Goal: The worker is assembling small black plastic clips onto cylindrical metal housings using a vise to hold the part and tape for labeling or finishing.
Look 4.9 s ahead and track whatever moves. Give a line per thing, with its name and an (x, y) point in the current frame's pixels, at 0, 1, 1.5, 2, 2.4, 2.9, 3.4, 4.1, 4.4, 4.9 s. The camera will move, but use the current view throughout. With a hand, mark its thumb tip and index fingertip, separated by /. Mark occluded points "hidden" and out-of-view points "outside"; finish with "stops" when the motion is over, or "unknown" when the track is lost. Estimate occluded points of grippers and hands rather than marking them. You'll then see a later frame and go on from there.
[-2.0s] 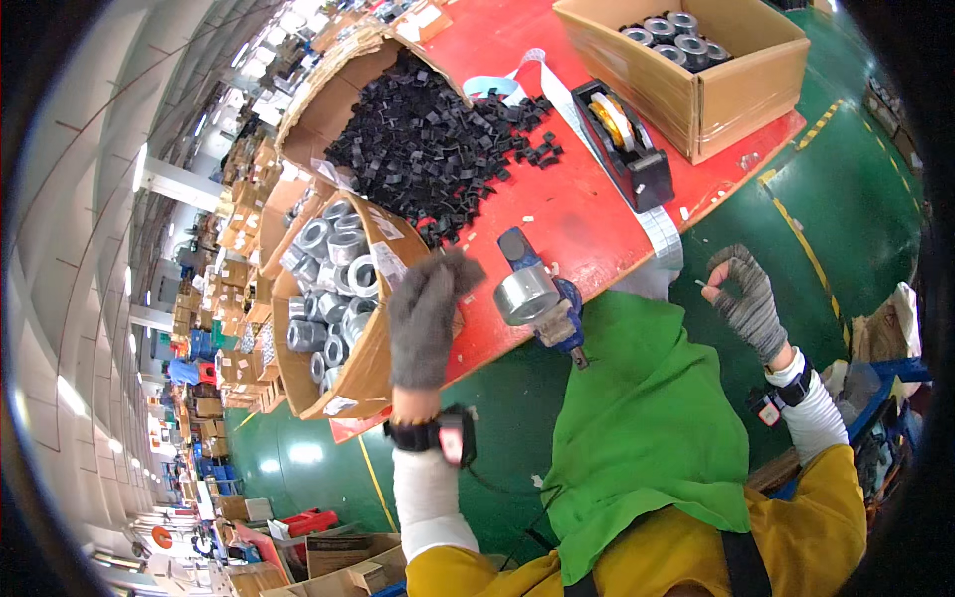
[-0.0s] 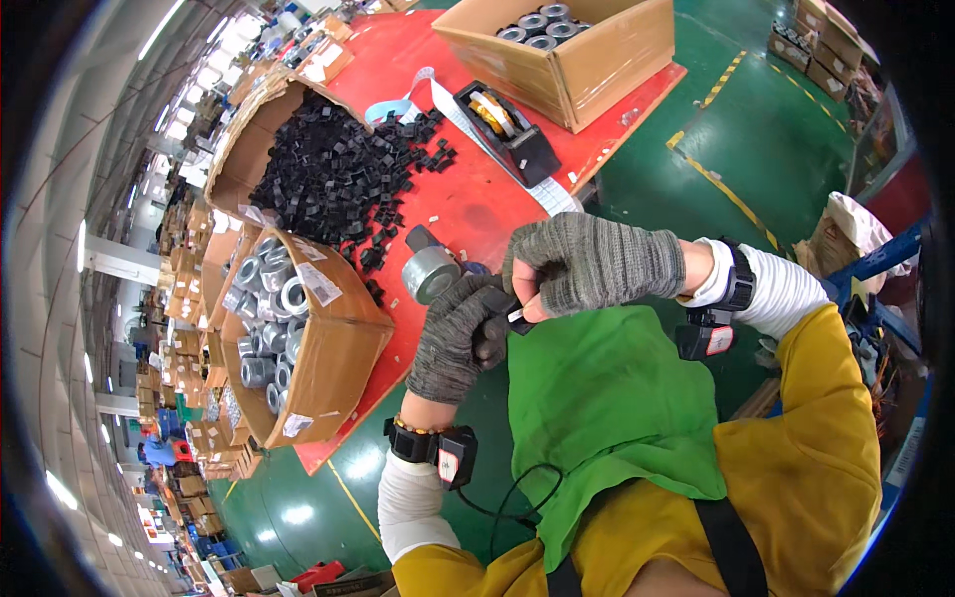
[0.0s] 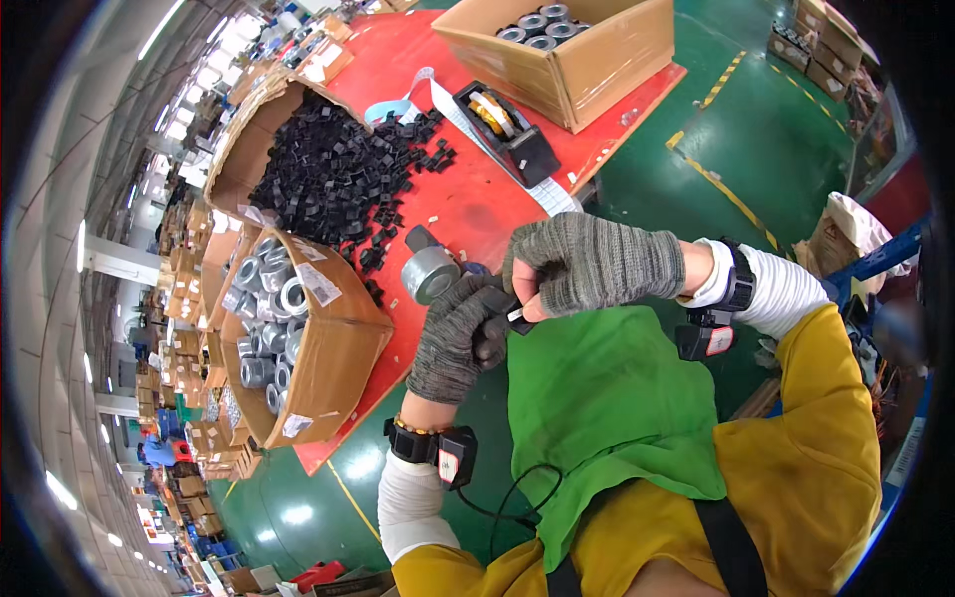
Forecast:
black plastic clip: (516, 321) (495, 349) (405, 272) (408, 264) stops
left hand: (492, 294)/(501, 291) (484, 327)/(499, 320) (383, 283)/(391, 278) (372, 311)/(380, 303) (455, 366)/(449, 360) (507, 342)/(508, 336) (528, 342)/(528, 335) (542, 344)/(543, 336) (537, 345)/(540, 340) (584, 317)/(585, 307)
right hand: (535, 310)/(539, 298) (528, 366)/(505, 334) (420, 238)/(426, 235) (465, 227)/(463, 222) (569, 395)/(544, 381) (627, 391)/(608, 378) (636, 395)/(622, 381) (647, 382)/(639, 368) (659, 374)/(653, 359) (671, 344)/(668, 330)

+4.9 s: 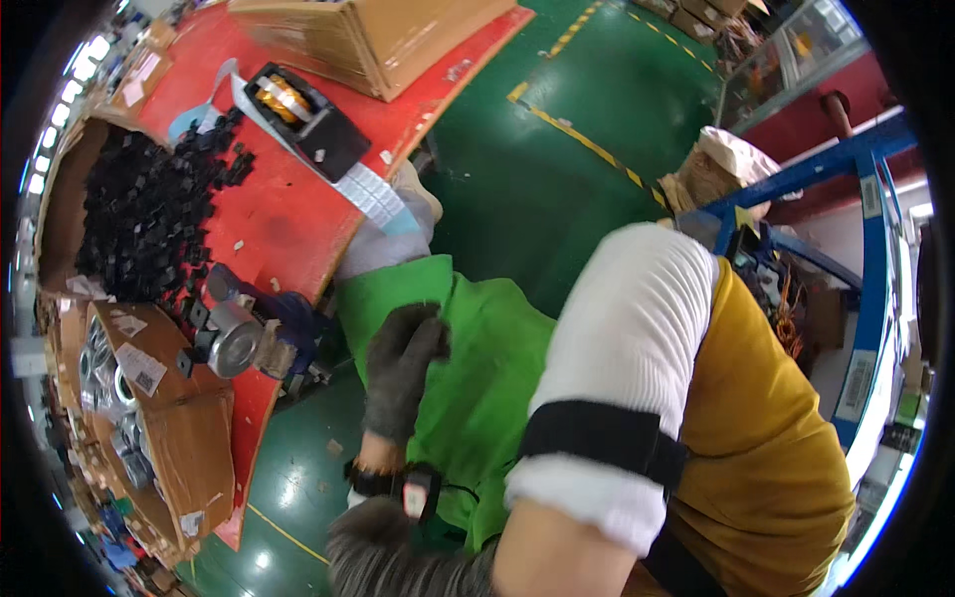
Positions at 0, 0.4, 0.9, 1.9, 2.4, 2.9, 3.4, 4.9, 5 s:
black plastic clip: hidden hidden hidden hidden hidden hidden (195, 358) (196, 393) (167, 420)
small white label: hidden hidden hidden (425, 205) (455, 200) (460, 206) (196, 354) (218, 361) hidden
left hand: (434, 326)/(434, 311) (427, 227)/(394, 207) (433, 230)/(415, 204) (460, 272)/(445, 259) (182, 276)/(177, 267) (192, 267)/(181, 255) (210, 339)/(197, 294) (236, 378)/(224, 334) (223, 372)/(215, 332)
right hand: (549, 345)/(541, 328) (484, 246)/(482, 237) (427, 206)/(422, 187) (441, 206)/(445, 193) (471, 206)/(475, 191) (478, 210)/(481, 196) (215, 342)/(222, 317) (230, 392)/(186, 330) (202, 402)/(155, 369)

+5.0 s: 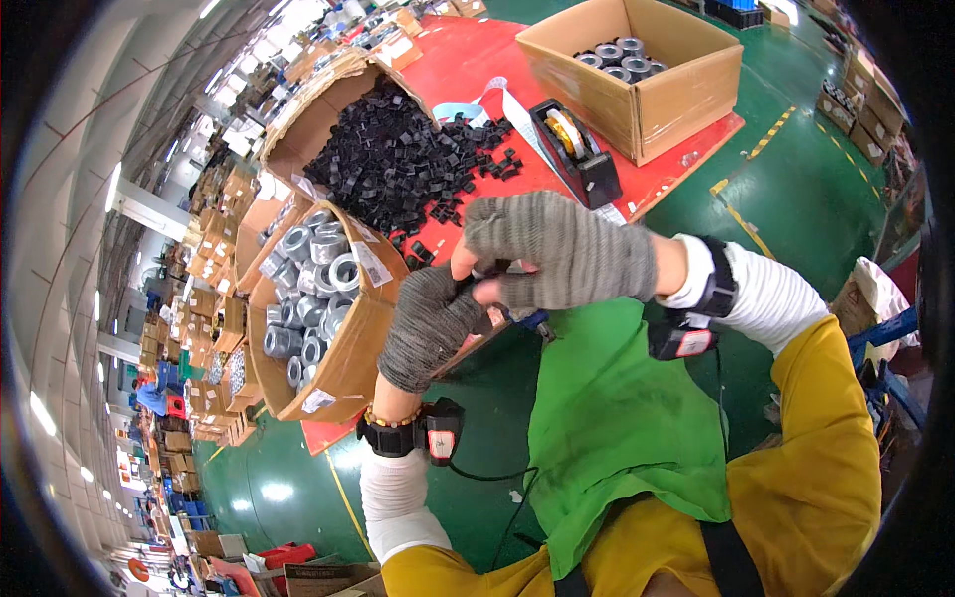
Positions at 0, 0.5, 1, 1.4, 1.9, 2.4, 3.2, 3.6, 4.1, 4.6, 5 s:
black plastic clip: (470, 284) (459, 258) (455, 315) stops
piece of clear tape: hidden hidden hidden hidden (579, 153) (651, 235) (649, 255) (636, 362) (543, 350) (545, 345) (561, 363)
left hand: (486, 292)/(486, 265) (435, 258)/(441, 250) (440, 324)/(445, 324) (466, 361)/(468, 359) (581, 188)/(613, 195) (577, 155)/(618, 176) (612, 181)/(616, 180) (553, 214)/(572, 204) (418, 262)/(481, 256) (427, 260)/(471, 246) (541, 358)/(547, 356)
right hand: (493, 291)/(471, 252) (467, 232)/(474, 224) (616, 173)/(620, 178) (608, 155)/(611, 137) (595, 157)/(602, 149) (686, 282)/(697, 275) (673, 292)/(683, 283) (649, 368)/(652, 346) (579, 387)/(580, 371) (578, 377)/(579, 363) (578, 368)/(583, 357)

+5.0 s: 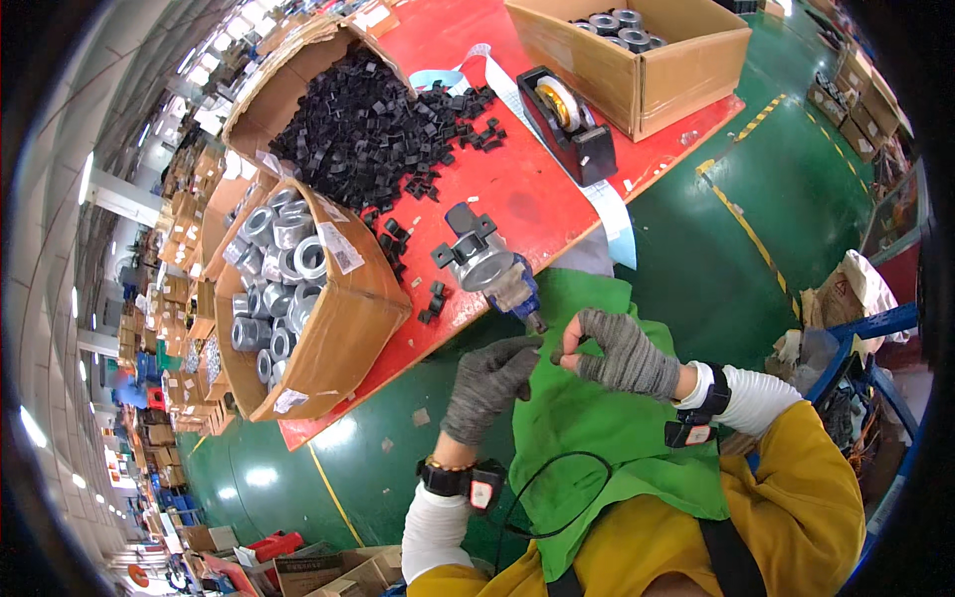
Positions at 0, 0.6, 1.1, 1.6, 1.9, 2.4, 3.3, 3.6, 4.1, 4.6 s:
silver metal ring housing: (482, 261) (482, 261) (482, 261) (482, 261) (482, 261) (482, 261) (482, 261) (490, 264) (489, 254) (605, 154)
black plastic clip: (464, 243) (464, 243) (464, 243) (464, 243) (464, 243) (464, 243) (464, 243) (480, 230) (467, 245) (590, 101)
piece of clear tape: (549, 355) (541, 333) (502, 289) (460, 243) (441, 238) (446, 225) (488, 256) hidden hidden hidden
left hand: (528, 350)/(533, 346) (541, 338)/(543, 350) (509, 341)/(511, 340) (450, 243)/(459, 232) (425, 233)/(428, 222) (423, 211)/(424, 190) (483, 264)/(475, 240) (481, 271)/(465, 237) (489, 254)/(455, 233) (549, 208)/(514, 134)
right hand: (569, 362)/(573, 349) (527, 308)/(525, 299) (532, 297)/(490, 278) (528, 289)/(495, 271) (564, 244)/(546, 256) (464, 251)/(469, 246) (524, 289)/(509, 272) (557, 343)/(547, 306) (565, 319)/(549, 231) (614, 185)/(597, 128)

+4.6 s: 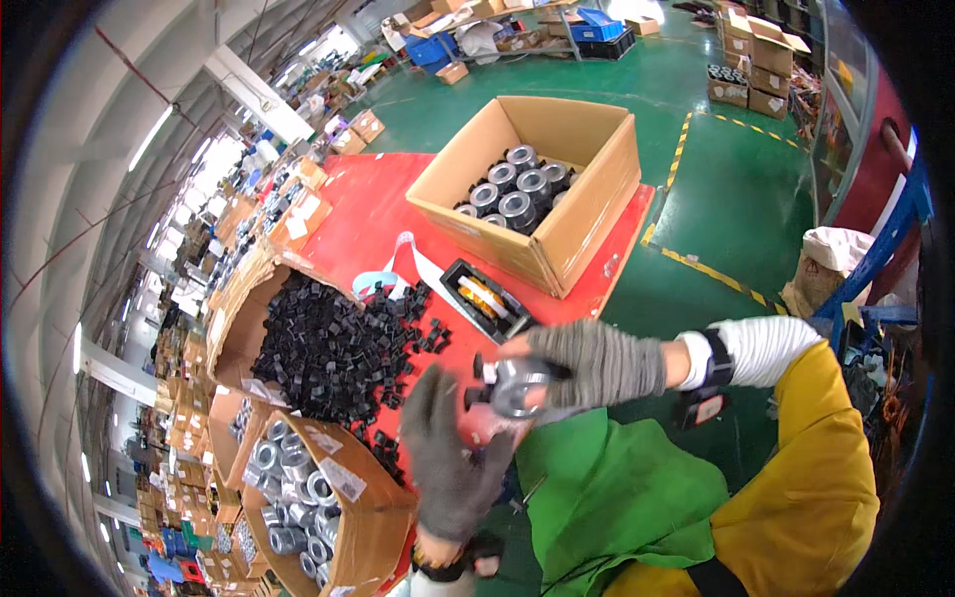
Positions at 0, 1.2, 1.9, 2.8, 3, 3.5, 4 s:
silver metal ring housing: (518, 387) (517, 154) stops
black plastic clip: (479, 382) (485, 156) hidden hidden hidden hidden hidden
left hand: (490, 432)/(440, 387) (318, 518)/(308, 518) (330, 503)/(311, 500) (322, 500)/(310, 497) (320, 509)/(307, 508) (312, 496)/(301, 494) (351, 531)/(338, 528)
right hand: (534, 407)/(509, 350) (525, 149)/(515, 142) outside unknown

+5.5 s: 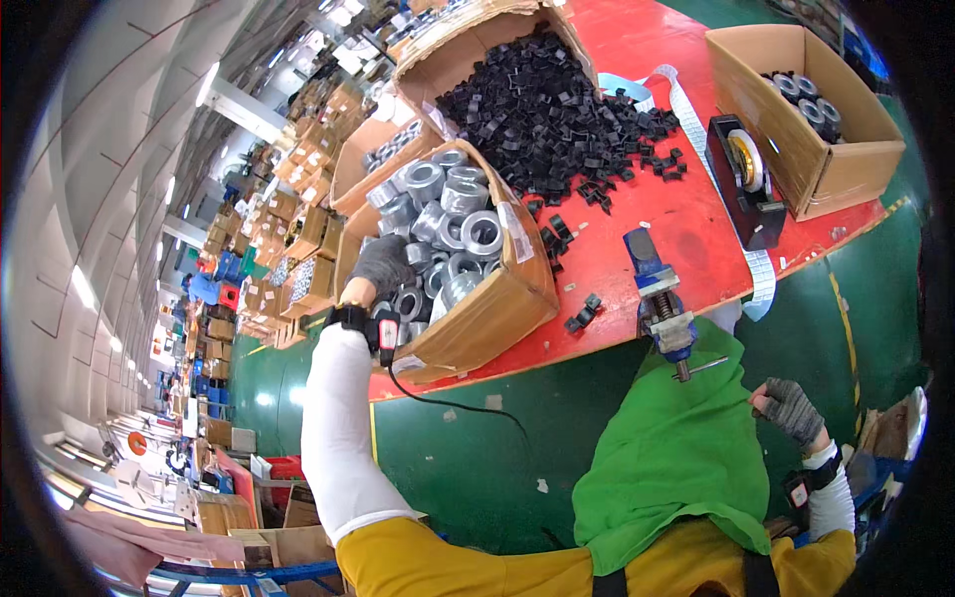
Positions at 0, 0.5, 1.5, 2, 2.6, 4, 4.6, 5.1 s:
silver metal ring housing: (416, 257) (482, 285) (656, 290) stops
steel vise handle: (704, 366) (704, 366) (698, 364) (678, 369) stops
left hand: (411, 272)/(403, 251) (477, 309)/(461, 260) (646, 307)/(631, 277) (656, 314)/(638, 269) (733, 387)/(727, 358) (763, 323)/(764, 308) (757, 327)/(756, 308) (758, 373)/(758, 345)
right hand: (759, 399)/(758, 405) (735, 377)/(746, 334) (695, 391)/(707, 341) (659, 401)/(673, 366) (760, 320)/(768, 297) (768, 318)/(778, 310) (770, 321)/(780, 309) (781, 326)/(790, 319)

